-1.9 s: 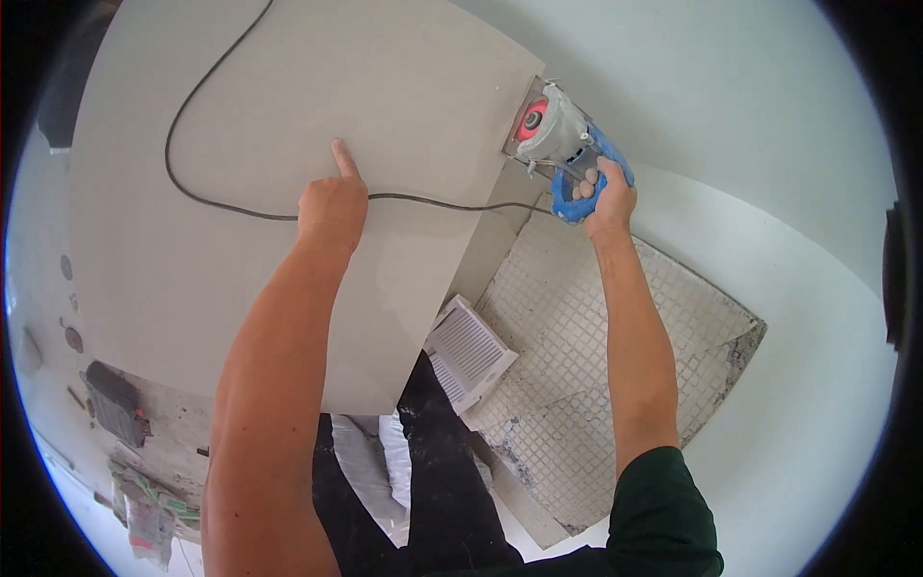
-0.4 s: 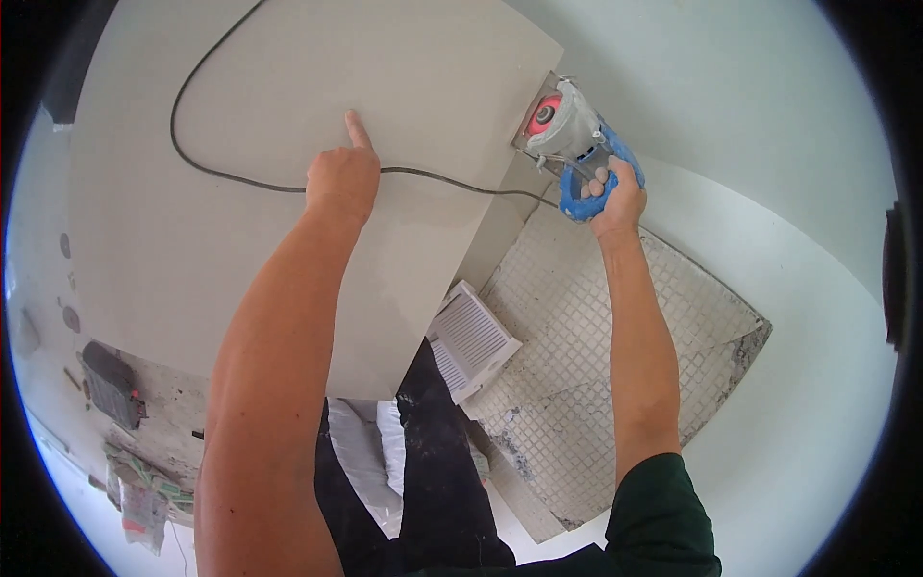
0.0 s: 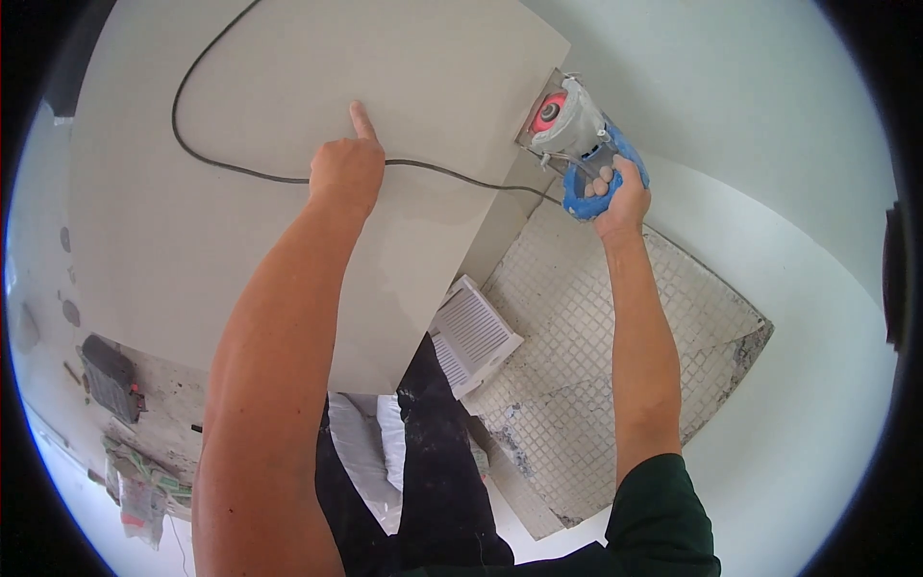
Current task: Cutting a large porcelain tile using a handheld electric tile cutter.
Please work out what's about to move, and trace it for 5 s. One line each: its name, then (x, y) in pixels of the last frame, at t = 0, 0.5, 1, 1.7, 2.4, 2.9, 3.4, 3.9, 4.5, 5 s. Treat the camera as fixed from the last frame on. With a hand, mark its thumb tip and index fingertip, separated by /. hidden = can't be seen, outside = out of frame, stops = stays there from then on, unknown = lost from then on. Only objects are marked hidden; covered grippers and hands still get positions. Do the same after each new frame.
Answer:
black power cord: (277, 179) (277, 179) (277, 179) (291, 167) (300, 217) (376, 249) stops
left hand: (359, 195)/(349, 112) (361, 186)/(354, 106) (354, 172)/(361, 102) (364, 182)/(365, 111) (376, 256)/(378, 218) (331, 269)/(356, 242) (330, 263)/(355, 241) (328, 258)/(354, 239) (331, 250)/(357, 231) (336, 245)/(361, 226)

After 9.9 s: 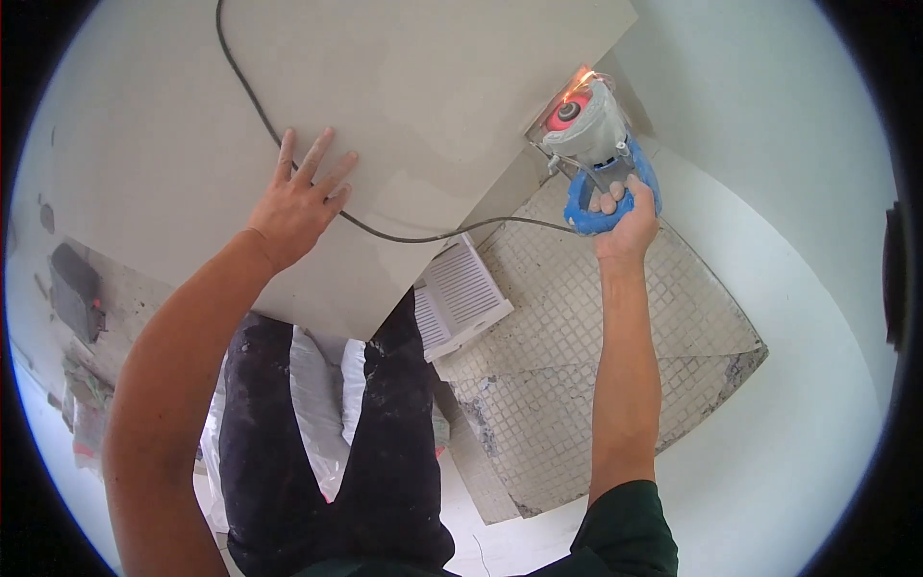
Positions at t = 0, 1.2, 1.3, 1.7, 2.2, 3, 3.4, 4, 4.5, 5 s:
left hand: (319, 212)/(342, 190) (327, 204)/(351, 184) (327, 204)/(351, 183) (330, 198)/(354, 178) (335, 191)/(359, 171) (340, 178)/(367, 160) (342, 168)/(370, 153) (350, 164)/(374, 150) stops
right hand: (633, 177)/(629, 177) (634, 182)/(629, 183) (633, 182)/(629, 183) (632, 185)/(629, 187) (632, 187)/(627, 192) stops

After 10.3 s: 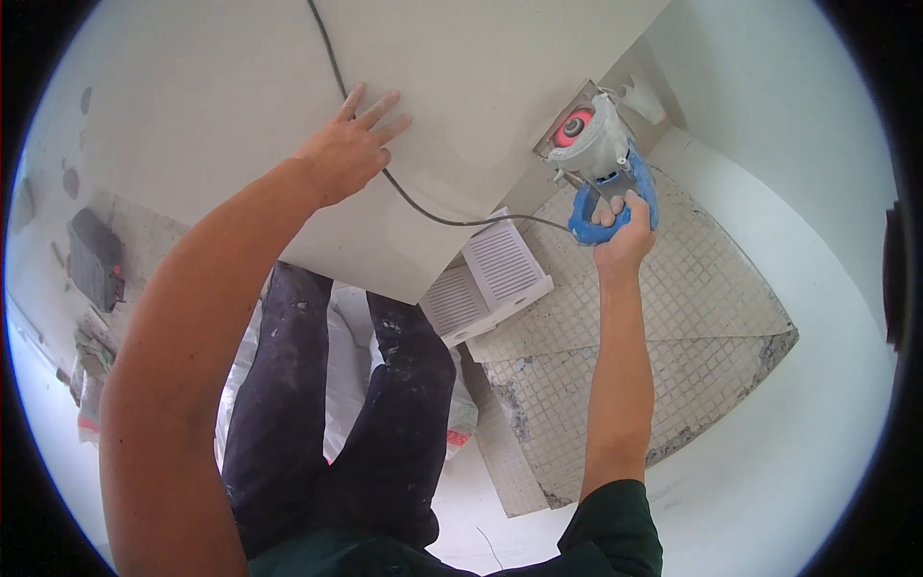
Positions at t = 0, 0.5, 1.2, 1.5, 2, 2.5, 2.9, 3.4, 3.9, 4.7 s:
left hand: (364, 166)/(370, 161) (364, 162)/(373, 155) outside outside unknown
right hand: (631, 193)/(627, 198) (629, 195)/(625, 200) (630, 198)/(629, 205) (627, 199)/(625, 205) (627, 197)/(625, 205) (629, 202)/(626, 210) (630, 196)/(625, 203) (629, 201)/(626, 206) (626, 205)/(622, 211) (622, 212)/(618, 216)

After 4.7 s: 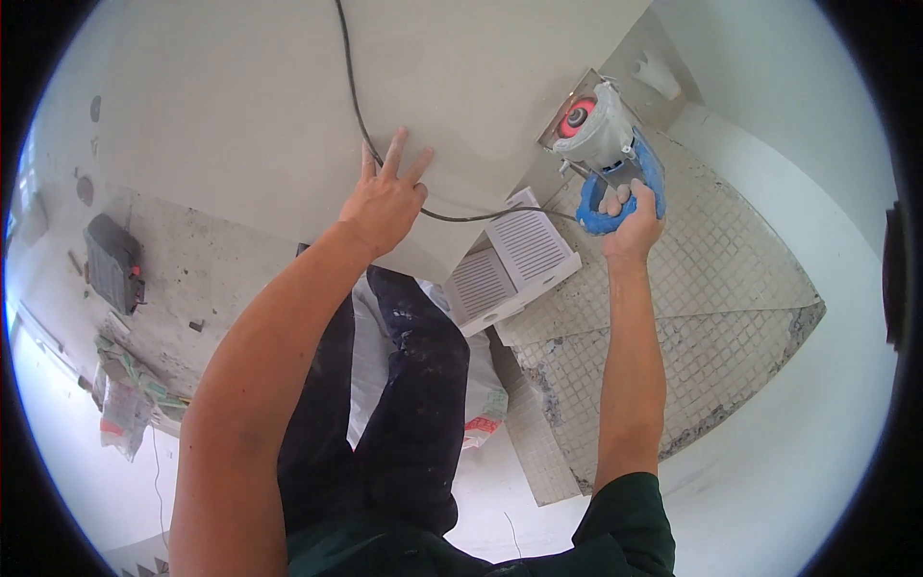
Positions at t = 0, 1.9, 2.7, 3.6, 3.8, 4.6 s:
blue and grey electric tile cutter: (604, 149) (596, 165) (594, 167) stops
right hand: (634, 182)/(630, 186) (626, 200)/(622, 201) (624, 199)/(621, 205) (622, 201)/(618, 204) stops

